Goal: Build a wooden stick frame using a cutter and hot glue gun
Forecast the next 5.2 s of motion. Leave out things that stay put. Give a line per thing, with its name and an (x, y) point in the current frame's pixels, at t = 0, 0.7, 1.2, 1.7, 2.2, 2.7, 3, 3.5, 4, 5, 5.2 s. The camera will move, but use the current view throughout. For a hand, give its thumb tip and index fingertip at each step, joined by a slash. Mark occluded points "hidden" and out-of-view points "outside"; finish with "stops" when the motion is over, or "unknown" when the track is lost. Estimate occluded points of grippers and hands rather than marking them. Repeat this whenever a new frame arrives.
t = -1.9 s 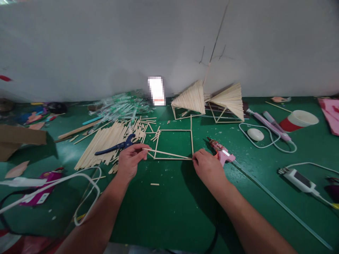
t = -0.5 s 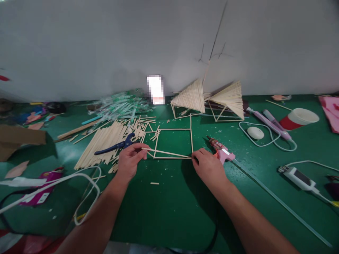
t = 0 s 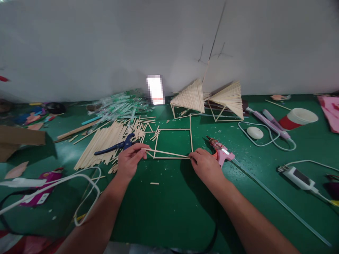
right hand: (192, 157)/(189, 157) (193, 157)/(188, 158) (193, 157)/(189, 159) (193, 157)/(189, 159) (192, 157)/(189, 159) (192, 157)/(189, 159) (193, 157)/(189, 160) (192, 157)/(189, 159) (193, 157)/(189, 160) (196, 157)/(192, 158) (209, 155)/(207, 154)

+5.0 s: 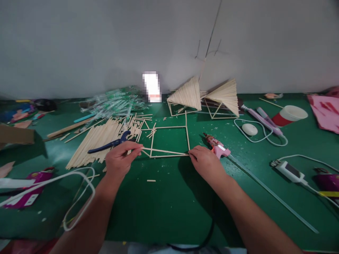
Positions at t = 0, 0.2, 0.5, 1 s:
right hand: (192, 154)/(188, 154) (205, 151)/(204, 151) (213, 159)/(216, 158) (218, 158)/(219, 162)

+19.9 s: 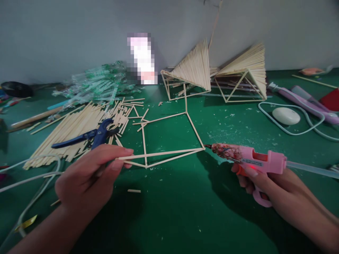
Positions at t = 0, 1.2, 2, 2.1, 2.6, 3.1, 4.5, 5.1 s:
left hand: (119, 158)/(136, 150) (126, 160)/(130, 149) (128, 161)/(129, 147) (129, 161)/(129, 146) (129, 159)/(129, 146) (129, 158)/(130, 146) (122, 159)/(126, 147) (123, 157)/(128, 149)
right hand: (242, 167)/(236, 177) (241, 167)/(239, 181) (241, 166)/(240, 181) (241, 166)/(238, 180) (239, 167)/(236, 175) (239, 167)/(237, 177) (239, 168)/(239, 181) (239, 168)/(241, 185)

